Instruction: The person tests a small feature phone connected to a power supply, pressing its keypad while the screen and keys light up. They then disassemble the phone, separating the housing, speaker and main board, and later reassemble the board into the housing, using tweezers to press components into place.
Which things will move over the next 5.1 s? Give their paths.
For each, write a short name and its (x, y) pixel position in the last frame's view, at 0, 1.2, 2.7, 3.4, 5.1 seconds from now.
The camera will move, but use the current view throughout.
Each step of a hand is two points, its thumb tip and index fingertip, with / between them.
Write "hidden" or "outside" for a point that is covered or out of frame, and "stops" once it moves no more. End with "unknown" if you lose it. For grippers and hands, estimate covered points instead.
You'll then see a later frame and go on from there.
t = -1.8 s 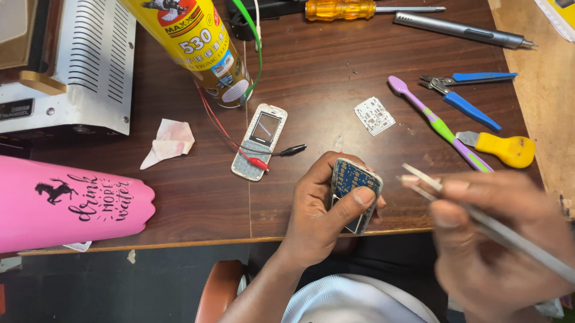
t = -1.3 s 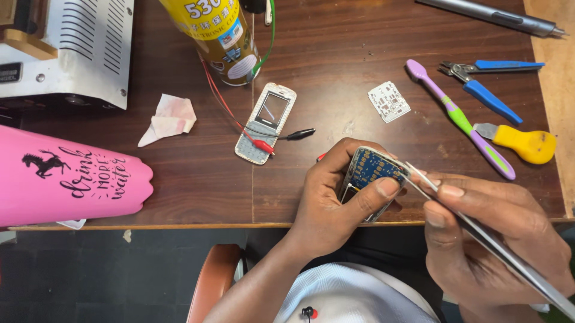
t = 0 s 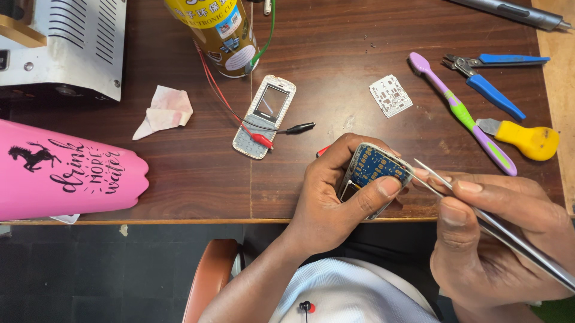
opened phone with blue circuit board: (373, 181) (351, 182) (350, 182) (356, 181) (381, 163)
long metal tweezers: (494, 228) (478, 245) (452, 247) (454, 246) hidden
left hand: (391, 182)/(389, 160) (365, 186)/(378, 144) (369, 189)/(377, 149) (376, 193)/(381, 152) (419, 184)/(414, 149)
right hand: (451, 195)/(477, 187) (419, 207)/(445, 187) (406, 207)/(422, 185) (409, 206)/(424, 187) unknown

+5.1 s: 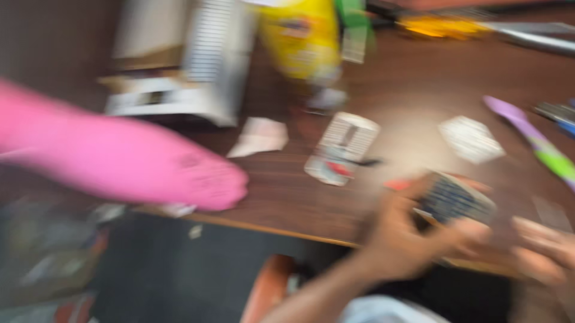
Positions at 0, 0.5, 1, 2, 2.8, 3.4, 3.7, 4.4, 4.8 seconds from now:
opened phone with blue circuit board: (452, 203) (441, 197) (431, 191) (422, 209) (422, 210) (424, 209) (429, 210) (445, 218) (455, 242)
long metal tweezers: hidden hidden hidden (540, 271) (544, 275) (539, 277) (537, 292) (556, 264) outside

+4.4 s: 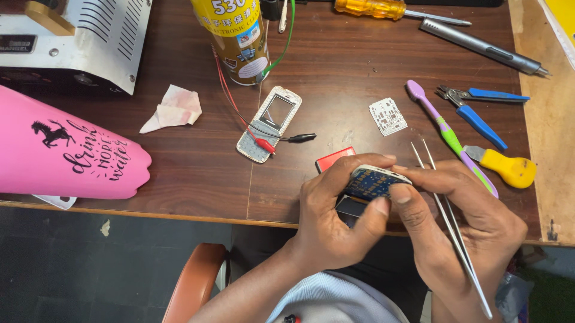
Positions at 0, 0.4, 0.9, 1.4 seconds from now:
opened phone with blue circuit board: (369, 193) (377, 214) (379, 218) (388, 192)
long metal tweezers: (452, 226) (469, 240) (468, 247) (489, 226)
left hand: (387, 198)/(385, 162) (391, 211)/(391, 180) (392, 210)/(395, 184) (384, 198)/(387, 157)
right hand: (399, 188)/(407, 172) (410, 212)/(408, 188) (411, 210)/(410, 195) (440, 189)/(439, 179)

